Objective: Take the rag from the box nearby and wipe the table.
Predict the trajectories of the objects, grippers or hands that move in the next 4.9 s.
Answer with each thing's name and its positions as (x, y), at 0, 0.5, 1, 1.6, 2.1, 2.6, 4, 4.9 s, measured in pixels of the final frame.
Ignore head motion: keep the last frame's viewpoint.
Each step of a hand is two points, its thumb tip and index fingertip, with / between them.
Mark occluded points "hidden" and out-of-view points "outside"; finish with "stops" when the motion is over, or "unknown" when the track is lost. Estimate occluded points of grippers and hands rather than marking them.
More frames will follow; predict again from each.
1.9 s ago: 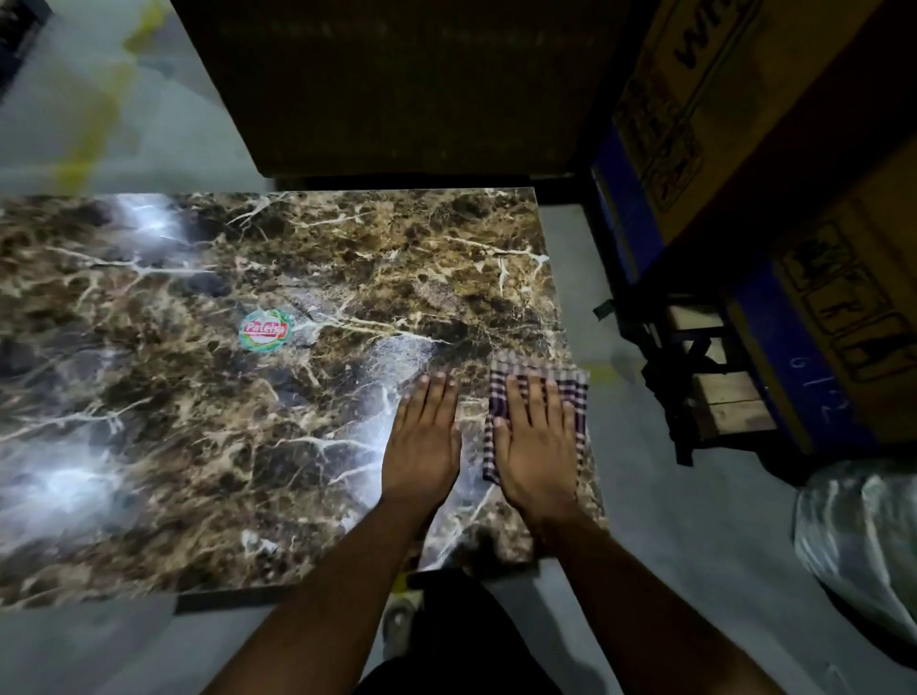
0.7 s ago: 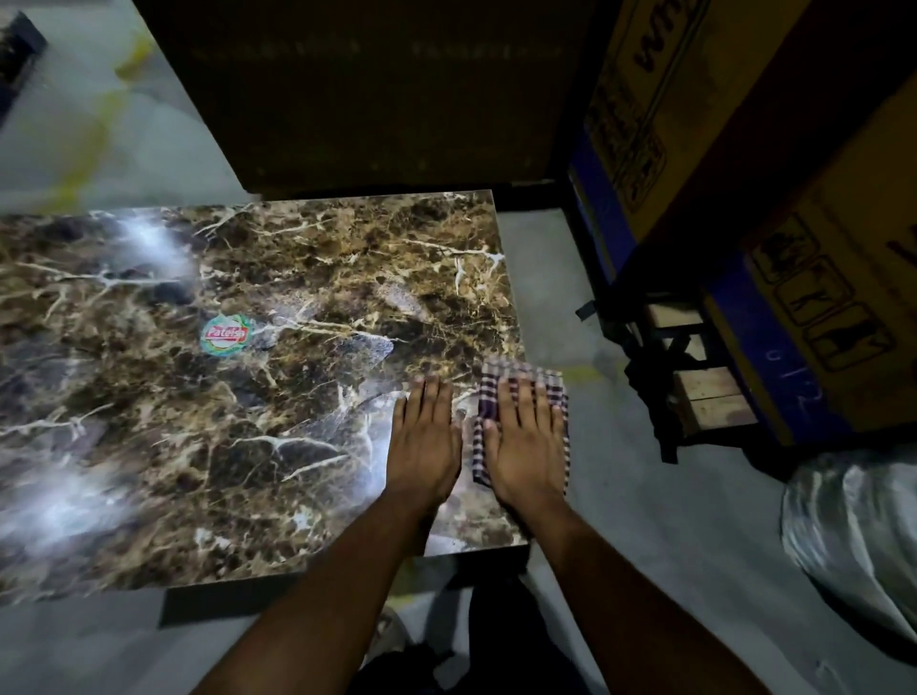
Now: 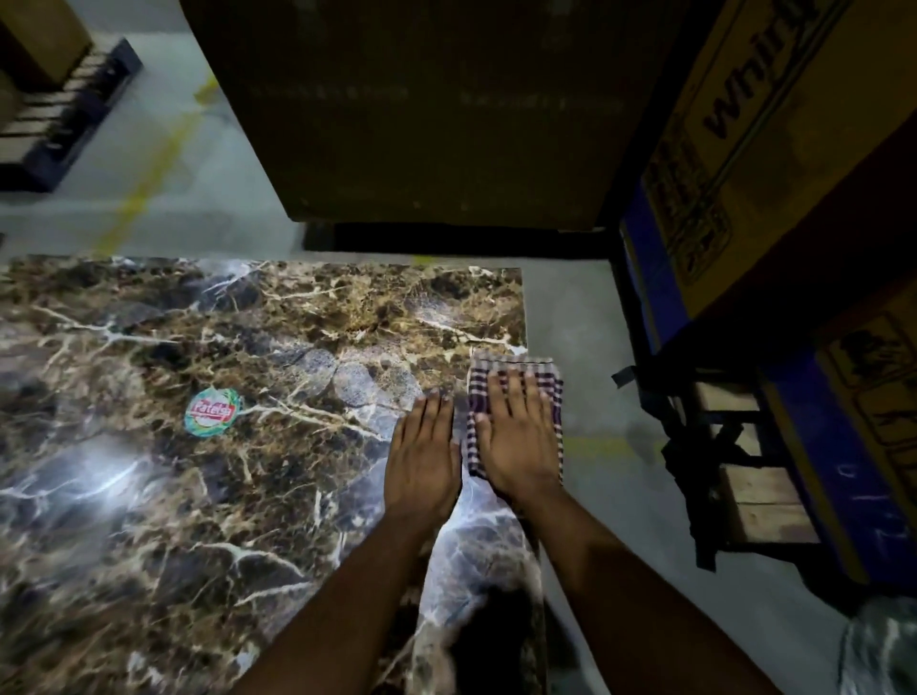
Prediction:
purple and white checkered rag: (516, 416) (510, 349) (507, 310) (511, 482) (477, 651) (395, 672) outside (17, 276)
left hand: (453, 433)/(443, 393) (459, 361)/(454, 328) (462, 345)/(457, 316) (439, 490)/(437, 449) (381, 632)/(389, 570) (320, 685)/(341, 626) outside outside
right hand: (484, 415)/(498, 376) (480, 345)/(492, 315) (481, 309)/(488, 282) (477, 484)/(488, 439) (430, 646)/(462, 584) (348, 671)/(377, 600) outside outside

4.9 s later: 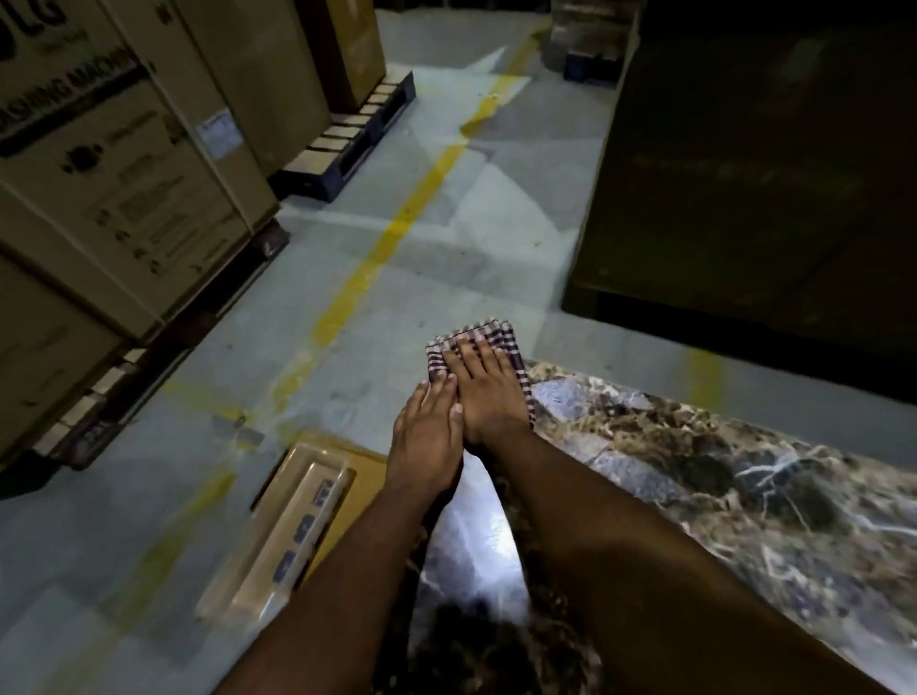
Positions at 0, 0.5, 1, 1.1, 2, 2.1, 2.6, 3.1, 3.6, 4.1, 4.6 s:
purple and white checkered rag: (480, 375) (692, 434) outside outside outside outside outside hidden hidden hidden hidden
left hand: (453, 404)/(449, 374) (680, 467)/(661, 426) outside outside outside outside outside unknown
right hand: (450, 389)/(450, 341) (658, 441)/(665, 385) outside outside outside outside outside unknown

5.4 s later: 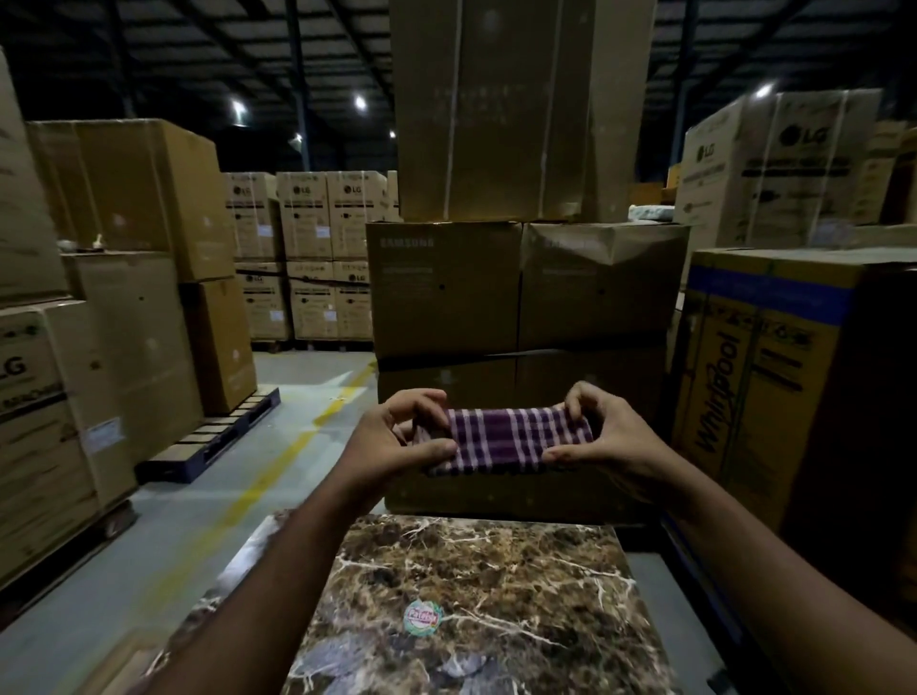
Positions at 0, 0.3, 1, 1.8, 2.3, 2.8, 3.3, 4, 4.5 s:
purple and white checkered rag: (504, 438) (507, 451) (504, 480) (518, 552) (327, 583) (129, 647) (96, 652) (82, 671) (97, 685)
left hand: (458, 447)/(445, 426) (448, 456)/(450, 436) (429, 483)/(521, 491) (540, 524)/(523, 502) (320, 541)/(329, 529) (129, 654)/(131, 638) (59, 694)/(55, 677) outside outside
right hand: (549, 461)/(568, 424) (556, 464)/(547, 435) (537, 485)/(530, 471) (512, 468)/(499, 476) (329, 517)/(317, 523) (152, 583)/(159, 588) (142, 598)/(150, 592) (118, 636)/(127, 628) (132, 650)/(141, 635)

